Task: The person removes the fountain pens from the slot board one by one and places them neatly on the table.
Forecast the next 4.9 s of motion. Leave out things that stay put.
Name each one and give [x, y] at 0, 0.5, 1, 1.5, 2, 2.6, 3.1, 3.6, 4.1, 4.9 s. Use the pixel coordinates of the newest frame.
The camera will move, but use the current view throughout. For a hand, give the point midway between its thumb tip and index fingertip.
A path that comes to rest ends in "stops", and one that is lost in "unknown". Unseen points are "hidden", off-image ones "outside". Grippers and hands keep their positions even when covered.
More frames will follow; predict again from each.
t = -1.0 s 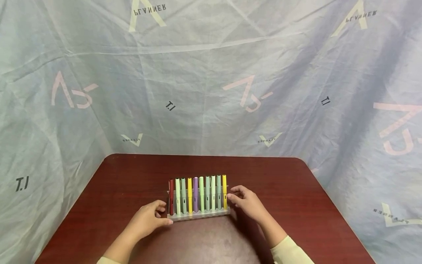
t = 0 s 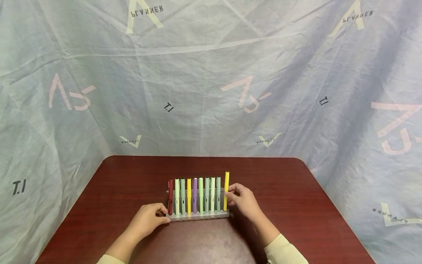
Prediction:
yellow fountain pen: [226, 191] [235, 192] [232, 203] stops
gray-green fountain pen: [218, 194] [218, 194] [218, 194] [218, 194] [218, 194] [218, 194] [219, 195] [222, 193] [229, 193] [238, 203]
right hand: [228, 192] [237, 192] [233, 205] [233, 205] [234, 203] [225, 196] [220, 199] [224, 194] [230, 194] [239, 201]

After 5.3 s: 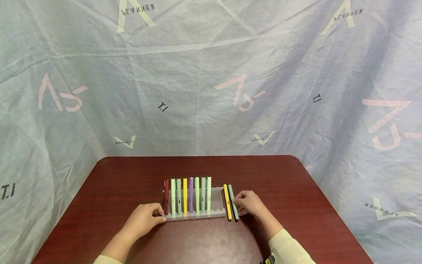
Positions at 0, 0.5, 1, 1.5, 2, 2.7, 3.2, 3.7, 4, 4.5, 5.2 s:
pale mint fountain pen: [209, 194] [209, 194] [209, 194] [209, 194] [214, 190] [230, 193] [240, 198] [239, 203] [238, 204] [234, 203] [234, 203]
right hand: [236, 202] [235, 201] [219, 195] [211, 199] [215, 193] [232, 194] [242, 198] [240, 201] [240, 201] [241, 193] [206, 199]

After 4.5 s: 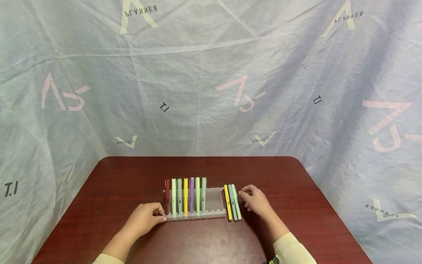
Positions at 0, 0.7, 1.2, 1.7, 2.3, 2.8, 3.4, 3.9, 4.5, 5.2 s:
gray-green fountain pen: [204, 194] [204, 194] [205, 192] [215, 196] [233, 193] [244, 196] [241, 200] [239, 200] [240, 205] [240, 205]
right hand: [241, 193] [207, 199] [206, 198] [215, 199] [233, 195] [245, 196] [244, 201] [244, 201] [245, 199] [223, 194]

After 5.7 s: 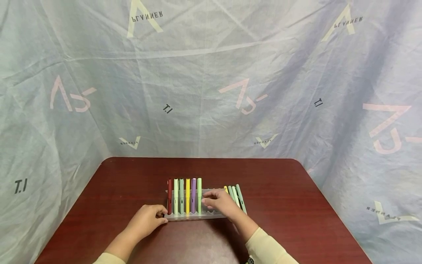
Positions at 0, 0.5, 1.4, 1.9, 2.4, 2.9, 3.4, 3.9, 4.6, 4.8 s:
light green fountain pen: [200, 196] [200, 196] [207, 195] [216, 196] [227, 194] [238, 193] [248, 195] [246, 200] stops
right hand: [205, 198] [201, 201] [207, 198] [217, 198] [228, 196] [240, 194] [250, 196] [249, 199] stops

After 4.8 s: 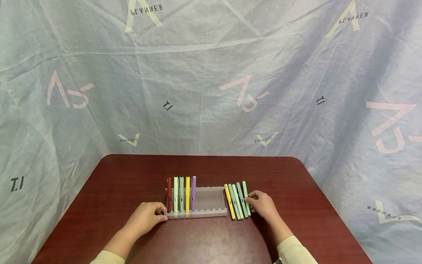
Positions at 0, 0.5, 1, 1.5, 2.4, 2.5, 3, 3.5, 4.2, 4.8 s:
purple fountain pen: [194, 194] [194, 194] [194, 194] [194, 194] [194, 194] [194, 193] [195, 192] [202, 195] [214, 195] [222, 194]
right hand: [249, 198] [249, 192] [230, 190] [214, 196] [193, 199] [194, 199] [196, 197] [202, 200] [214, 199] [223, 197]

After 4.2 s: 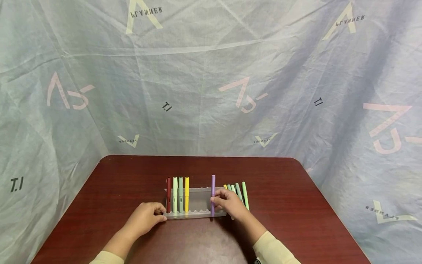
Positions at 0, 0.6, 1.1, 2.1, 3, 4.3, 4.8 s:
purple fountain pen: [213, 195] [221, 194] [235, 194] [252, 198] [248, 198] hidden [248, 198]
right hand: [213, 199] [222, 197] [235, 196] [254, 197] [251, 200] [225, 188] [203, 198]

